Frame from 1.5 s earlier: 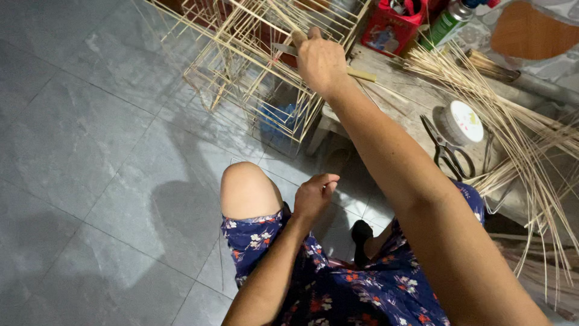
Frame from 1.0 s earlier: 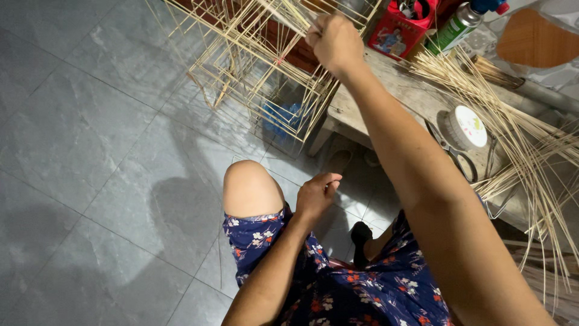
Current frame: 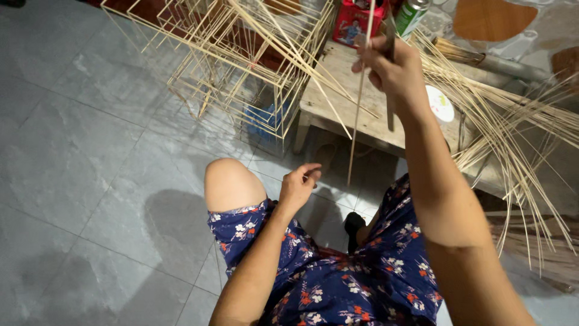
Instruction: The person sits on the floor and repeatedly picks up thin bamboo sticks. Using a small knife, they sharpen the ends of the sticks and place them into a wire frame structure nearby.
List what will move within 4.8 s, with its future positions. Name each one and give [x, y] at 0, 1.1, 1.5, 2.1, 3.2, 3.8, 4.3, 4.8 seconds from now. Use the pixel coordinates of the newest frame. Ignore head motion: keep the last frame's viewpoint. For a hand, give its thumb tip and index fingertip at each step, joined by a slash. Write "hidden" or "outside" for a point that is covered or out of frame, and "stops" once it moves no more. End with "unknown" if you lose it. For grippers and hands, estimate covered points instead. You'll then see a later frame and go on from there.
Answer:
small knife with pale handle: [390, 72] [427, 122] [441, 141] [353, 215] [380, 249] [379, 246] [378, 244] [376, 236]
thin bamboo strip: [362, 81] [301, 143] [403, 148] [327, 193] [347, 211] [350, 205] [351, 199] [352, 196]
left hand: [319, 173]/[318, 165] [292, 132]/[281, 107] [330, 207]/[363, 197] [262, 211]/[272, 201] [344, 223]/[347, 199] [344, 215]/[351, 192] [339, 212]/[353, 186] [342, 203]/[350, 187]
right hand: [366, 50]/[362, 52] [321, 196]/[318, 193] [420, 130]/[415, 126] [335, 186]/[328, 198] [382, 222]/[355, 198] [379, 218]/[359, 196] [374, 216]/[359, 193] [374, 208]/[360, 190]

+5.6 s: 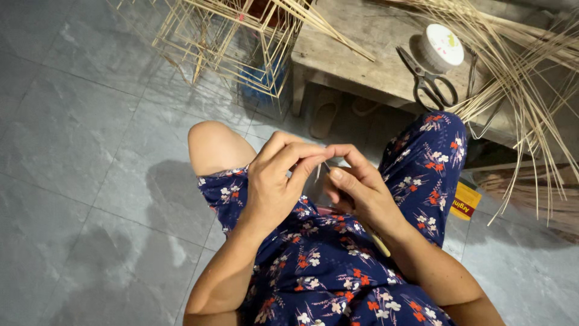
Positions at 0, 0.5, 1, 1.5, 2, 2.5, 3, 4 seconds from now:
small knife with pale handle: [364, 222] [348, 214] [354, 196] [350, 203] [343, 170] [455, 147] outside [311, 2]
thin bamboo strip: [320, 167] [302, 157] [321, 133] [259, 101] [177, 100] [322, 120] [578, 65] hidden
left hand: [320, 154]/[320, 147] [285, 121]/[282, 120] [316, 144]/[319, 141] [250, 93]/[260, 91] [141, 77]/[146, 74] [260, 111]/[260, 93] [303, 144]/[307, 139] [307, 155]/[309, 150]
right hand: [333, 168]/[323, 155] [312, 173]/[306, 168] [321, 157]/[314, 155] [319, 174]/[315, 172] [329, 160]/[324, 158] [377, 157]/[369, 141] [553, 59]/[562, 51] [303, 7]/[312, 4]

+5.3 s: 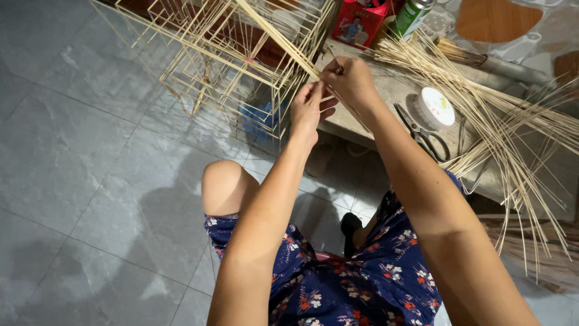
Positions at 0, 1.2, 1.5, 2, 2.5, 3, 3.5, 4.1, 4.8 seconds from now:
small knife with pale handle: [338, 66] [430, 188] [373, 196] [384, 235] [427, 236] [422, 234] [424, 235] [424, 233] [401, 244]
thin bamboo strip: [294, 54] [346, 128] [303, 163] [368, 205] [396, 173] [402, 179] [402, 180] [399, 181] [379, 190]
left hand: [320, 84]/[326, 85] [310, 130]/[305, 125] [371, 240]/[381, 231] [374, 200]/[392, 187] [382, 190]/[409, 169] [392, 196]/[417, 175] [394, 198]/[418, 179] [385, 193]/[413, 178] [399, 184]/[407, 175]
right hand: [324, 75]/[327, 74] [400, 194]/[399, 186] [354, 207]/[352, 206] [378, 184]/[359, 200] [442, 220]/[424, 178] [436, 214]/[421, 184] [435, 213]/[421, 186] [430, 209]/[418, 184] [392, 200]/[384, 184]

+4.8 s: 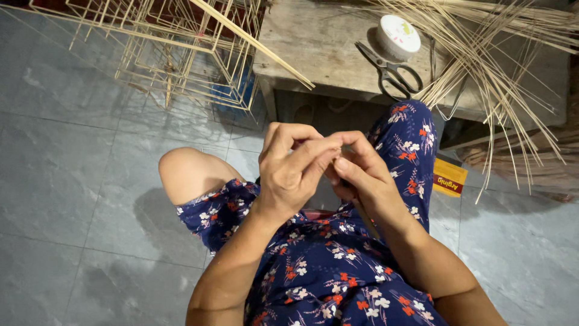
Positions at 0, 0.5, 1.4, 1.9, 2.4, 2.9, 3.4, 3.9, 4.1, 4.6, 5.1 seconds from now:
small knife with pale handle: [358, 205] [346, 204] [344, 205] [339, 197] [332, 184] [322, 165] hidden hidden hidden [504, 36] [363, 129]
thin bamboo strip: [335, 154] [252, 124] [223, 107] [170, 107] [103, 119] [123, 113] [153, 138] [157, 150] [176, 155] [286, 136] [332, 134]
thin split bamboo sliver: hidden [285, 122] [186, 72] [127, 83] [118, 136] [120, 102] [226, 135] [447, 61] [512, 39] [536, 83] hidden
left hand: [334, 145]/[336, 134] [237, 106]/[220, 84] [209, 96]/[220, 96] [143, 93]/[154, 93] [9, 114]/[12, 108] [171, 123]/[172, 120] [143, 139]/[150, 130] [129, 150]/[117, 148] [228, 149]/[226, 144] [295, 156]/[294, 152] [317, 161]/[319, 153]
right hand: [340, 162]/[333, 147] [307, 168]/[304, 164] [303, 174]/[301, 171] [307, 171]/[307, 168] [314, 169]/[315, 168] [309, 171]/[301, 166] [322, 168]/[306, 158] unknown

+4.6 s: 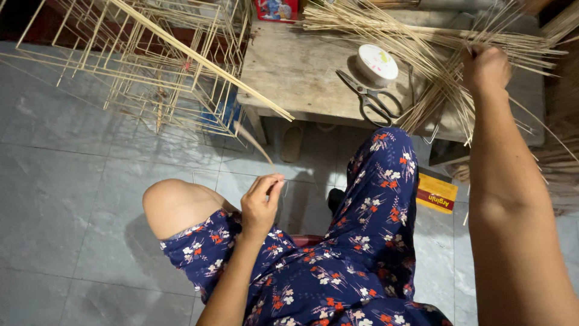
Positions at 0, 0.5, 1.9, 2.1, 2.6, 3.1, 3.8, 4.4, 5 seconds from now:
small knife with pale handle: [472, 53] [340, 156] [328, 222] [329, 223] [328, 223] [322, 220] [324, 222] [326, 228] [322, 230]
thin bamboo strip: [270, 163] [312, 160] [304, 175] [304, 174] [302, 173] [297, 168] [295, 174] [291, 181] [285, 187]
left hand: [280, 181]/[279, 177] [302, 185]/[303, 177] [290, 188]/[296, 172] [289, 188]/[296, 172] [292, 187]/[296, 172] [291, 181]/[290, 170] [286, 186]/[290, 176] [289, 187]/[284, 179] [282, 195]/[276, 191]
right hand: [461, 48]/[467, 51] [313, 162]/[309, 151] [327, 201]/[314, 176] [326, 200]/[314, 176] [323, 198]/[314, 177] [320, 191]/[309, 174] [320, 199]/[309, 179] [324, 187]/[305, 185] [319, 192]/[304, 190]

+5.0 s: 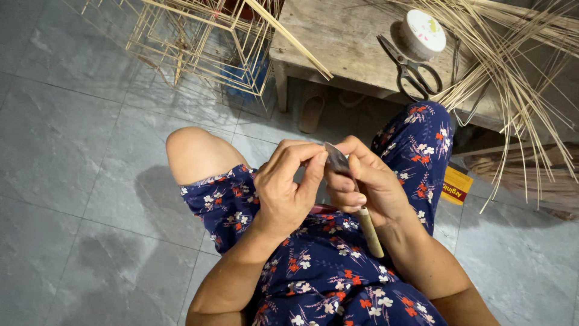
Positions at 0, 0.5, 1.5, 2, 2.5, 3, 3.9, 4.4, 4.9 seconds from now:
small knife with pale handle: [355, 197] [348, 201] [359, 219] [345, 210] [337, 203] [381, 177] [390, 157] [363, 171] [338, 185]
thin bamboo strip: [325, 147] [323, 147] [324, 149] [263, 116] [203, 152] [249, 174] [418, 150] [311, 122] [347, 145]
left hand: [322, 152]/[318, 148] [314, 150]/[310, 143] [317, 149]/[316, 127] [244, 89]/[245, 89] [142, 151]/[133, 145] [84, 201]/[73, 194] [302, 148]/[307, 130] [290, 157]/[297, 147] [314, 177]/[318, 169]
right hand: [358, 158]/[341, 155] [339, 166]/[328, 145] [328, 154]/[320, 145] [310, 163]/[302, 161] [330, 168]/[297, 160] [397, 146]/[363, 128] [398, 142]/[373, 137] [383, 149]/[367, 121] [332, 182]/[325, 161]

